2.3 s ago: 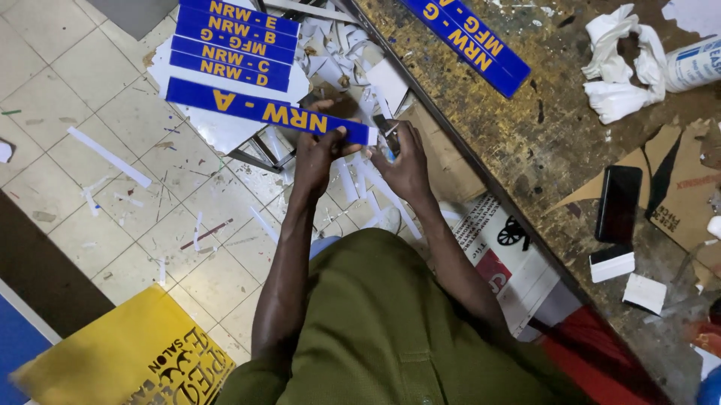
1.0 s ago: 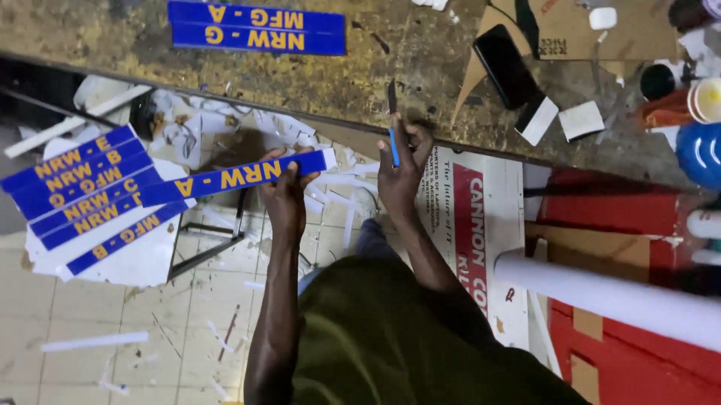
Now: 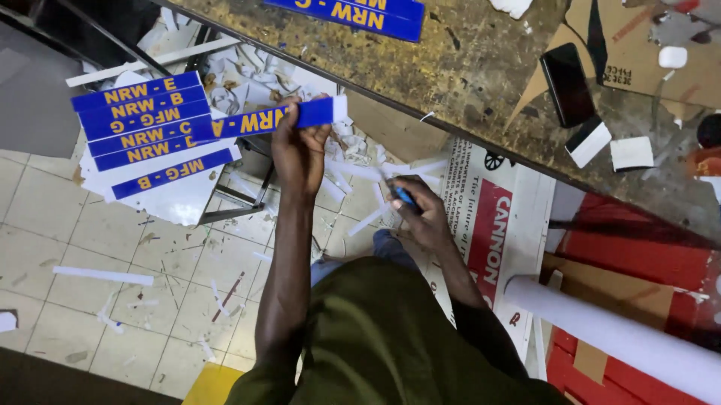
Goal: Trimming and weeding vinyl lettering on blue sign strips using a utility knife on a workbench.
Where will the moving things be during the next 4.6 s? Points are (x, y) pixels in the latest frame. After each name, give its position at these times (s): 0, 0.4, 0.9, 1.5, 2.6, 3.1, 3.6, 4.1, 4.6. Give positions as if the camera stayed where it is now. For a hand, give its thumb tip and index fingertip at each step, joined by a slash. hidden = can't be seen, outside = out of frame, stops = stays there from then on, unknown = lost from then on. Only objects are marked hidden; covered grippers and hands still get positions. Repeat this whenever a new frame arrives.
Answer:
blue NRW - A sign strip: (246, 124) (232, 163) (201, 187) (222, 176) (221, 167) (222, 171) (228, 166) (207, 166) (247, 142)
blue utility knife: (402, 196) (353, 179) (345, 184) (336, 190) hidden (335, 198) (338, 197) (387, 204) (411, 192)
left hand: (291, 102)/(301, 96) (300, 170)/(280, 142) (293, 204)/(265, 183) (309, 197)/(284, 175) (309, 184)/(287, 165) (300, 180)/(277, 158) (305, 173)/(284, 154) (278, 151)/(255, 138) (336, 122)/(310, 114)
right hand: (393, 204)/(392, 184) (359, 162)/(349, 162) (323, 188)/(317, 190) (337, 190)/(333, 192) (339, 176)/(335, 181) (337, 179)/(333, 179) (339, 183)/(332, 180) (402, 194)/(364, 163) (395, 177)/(383, 149)

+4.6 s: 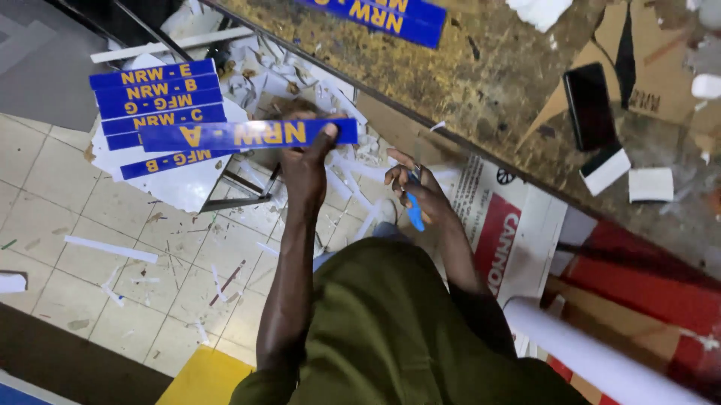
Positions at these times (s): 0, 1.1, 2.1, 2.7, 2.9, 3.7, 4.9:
blue NRW - A sign strip: (248, 135) outside outside stops
blue MFG - B sign strip: (175, 161) (175, 161) (175, 161) (175, 161) (176, 163) (162, 165) (274, 138)
blue utility knife: (413, 200) hidden (319, 120) (246, 132) (255, 134) (258, 164) (294, 29)
left hand: (340, 123)/(315, 113) outside (300, 126)/(298, 117) (167, 168)/(152, 161) (156, 176)/(121, 175) (144, 158)/(153, 159) (270, 86)/(283, 117)
right hand: (399, 184)/(389, 154) (432, 6)/outside (310, 132)/(300, 115) (240, 138)/(241, 132) (245, 142)/(250, 136) (239, 171)/(242, 157) (304, 22)/(287, 43)

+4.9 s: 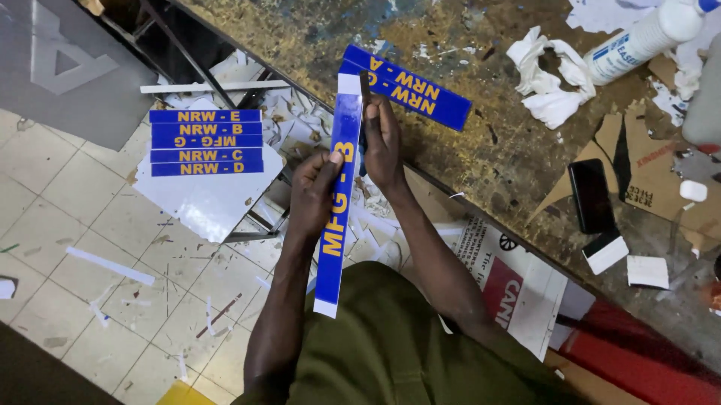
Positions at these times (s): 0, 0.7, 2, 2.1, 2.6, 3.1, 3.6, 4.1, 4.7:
blue MFG - B sign strip: (339, 196) (327, 167) (289, 151) (299, 153) (298, 158) (245, 172) (273, 168) (275, 160) (297, 160)
blue utility knife: (366, 113) (343, 150) (365, 192) (356, 185) (343, 179) (394, 172) (356, 186) (345, 217) (340, 192)
left hand: (339, 153)/(343, 177) (318, 120)/(328, 143) (286, 115)/(284, 135) (299, 119)/(296, 138) (294, 132)/(292, 152) (218, 138)/(228, 165) (250, 139)/(259, 159) (249, 130)/(260, 154) (278, 128)/(286, 154)
right hand: (376, 109)/(357, 121) (343, 133)/(335, 150) (347, 189)/(347, 178) (335, 177)/(334, 164) (320, 169)/(319, 170) (380, 169)/(389, 163) (336, 190)/(339, 167) (327, 235)/(326, 182) (315, 202)/(322, 173)

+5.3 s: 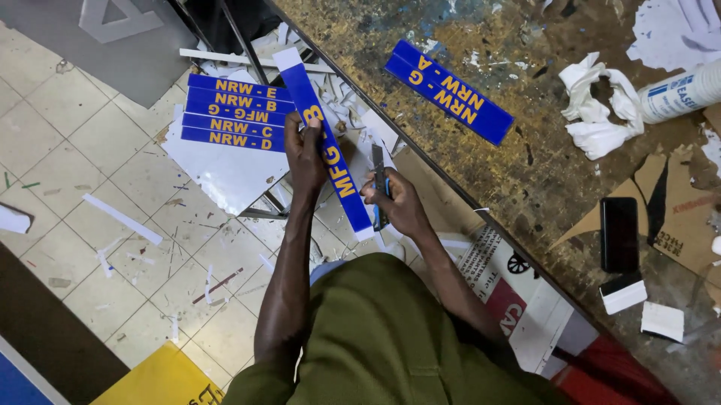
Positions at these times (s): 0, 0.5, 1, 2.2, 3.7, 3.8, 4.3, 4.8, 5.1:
blue MFG - B sign strip: (327, 147) (343, 156) (352, 165) (361, 190) (330, 159) (331, 160) (316, 161) (313, 160) (306, 162)
blue utility knife: (381, 187) (387, 174) (377, 179) (379, 120) (377, 210) (380, 212) (402, 210) (363, 185) (382, 164)
left hand: (312, 119)/(312, 118) (331, 130)/(332, 128) (320, 115)/(362, 112) (363, 111)/(354, 142) (296, 104)/(296, 105) (300, 104)/(300, 107) (285, 104)/(297, 119) (278, 103)/(280, 128) (268, 106)/(269, 133)
right hand: (367, 192)/(367, 178) (371, 176)/(371, 161) (359, 183)/(368, 162) (386, 84)/(365, 105) (370, 186)/(368, 208) (371, 189)/(368, 211) (413, 174)/(387, 194) (353, 184)/(361, 195) (366, 163)/(389, 175)

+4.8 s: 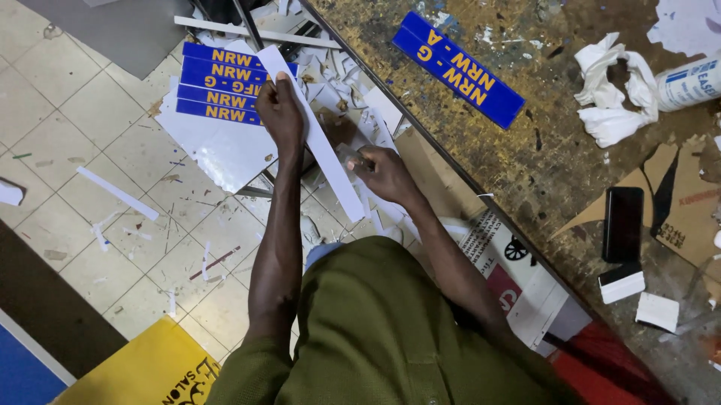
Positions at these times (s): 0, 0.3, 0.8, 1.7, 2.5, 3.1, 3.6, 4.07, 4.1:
blue MFG - B sign strip: (314, 137) (307, 139) (308, 140) (305, 156) (330, 123) (290, 94) (273, 112) stops
blue utility knife: (366, 165) (386, 143) (365, 169) (396, 149) (376, 173) (387, 171) (398, 158) (384, 152) (384, 152)
left hand: (279, 75)/(280, 102) (268, 78)/(268, 107) (271, 80)/(271, 107) (272, 95)/(274, 121) (316, 130)/(359, 121) (322, 120)/(323, 120) (342, 132)/(344, 122) (356, 148)/(347, 130) (357, 148)/(348, 130)
right hand: (356, 164)/(364, 175) (370, 141)/(393, 155) (346, 170)/(347, 172) (391, 153)/(385, 147) (350, 170)/(344, 161) (357, 164)/(355, 154) (410, 134)/(393, 132) (390, 148)/(381, 155) (390, 147)/(382, 156)

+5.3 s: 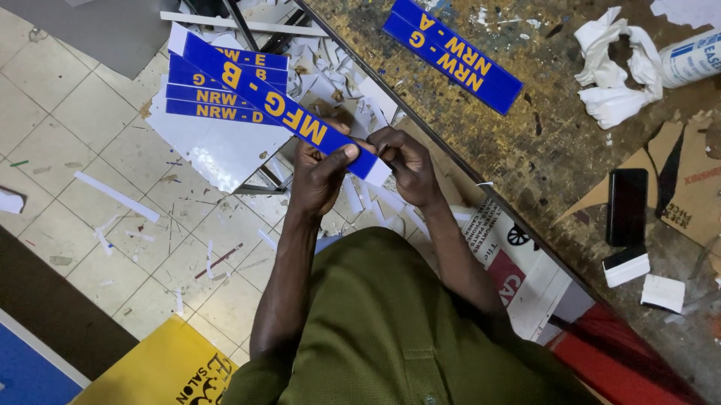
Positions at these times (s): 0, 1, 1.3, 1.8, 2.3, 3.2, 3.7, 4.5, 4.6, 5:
blue MFG - B sign strip: (282, 108) (295, 111) stops
blue utility knife: (381, 152) (384, 152) (383, 152) (383, 151) (384, 151) (388, 165) stops
left hand: (357, 148)/(350, 131) (359, 148)/(354, 132) (359, 148)/(353, 132) (360, 147)/(355, 131) (360, 145)/(353, 130) (354, 136)/(352, 122) (356, 134)/(355, 120) (358, 125)/(357, 112) stops
right hand: (384, 146)/(382, 160) (391, 146)/(387, 161) (390, 145)/(387, 162) (388, 143)/(386, 160) (388, 141)/(386, 158) (398, 135)/(398, 139) (399, 135)/(401, 140) (385, 144)/(387, 144) (386, 143)/(389, 141) (393, 137)/(394, 139)

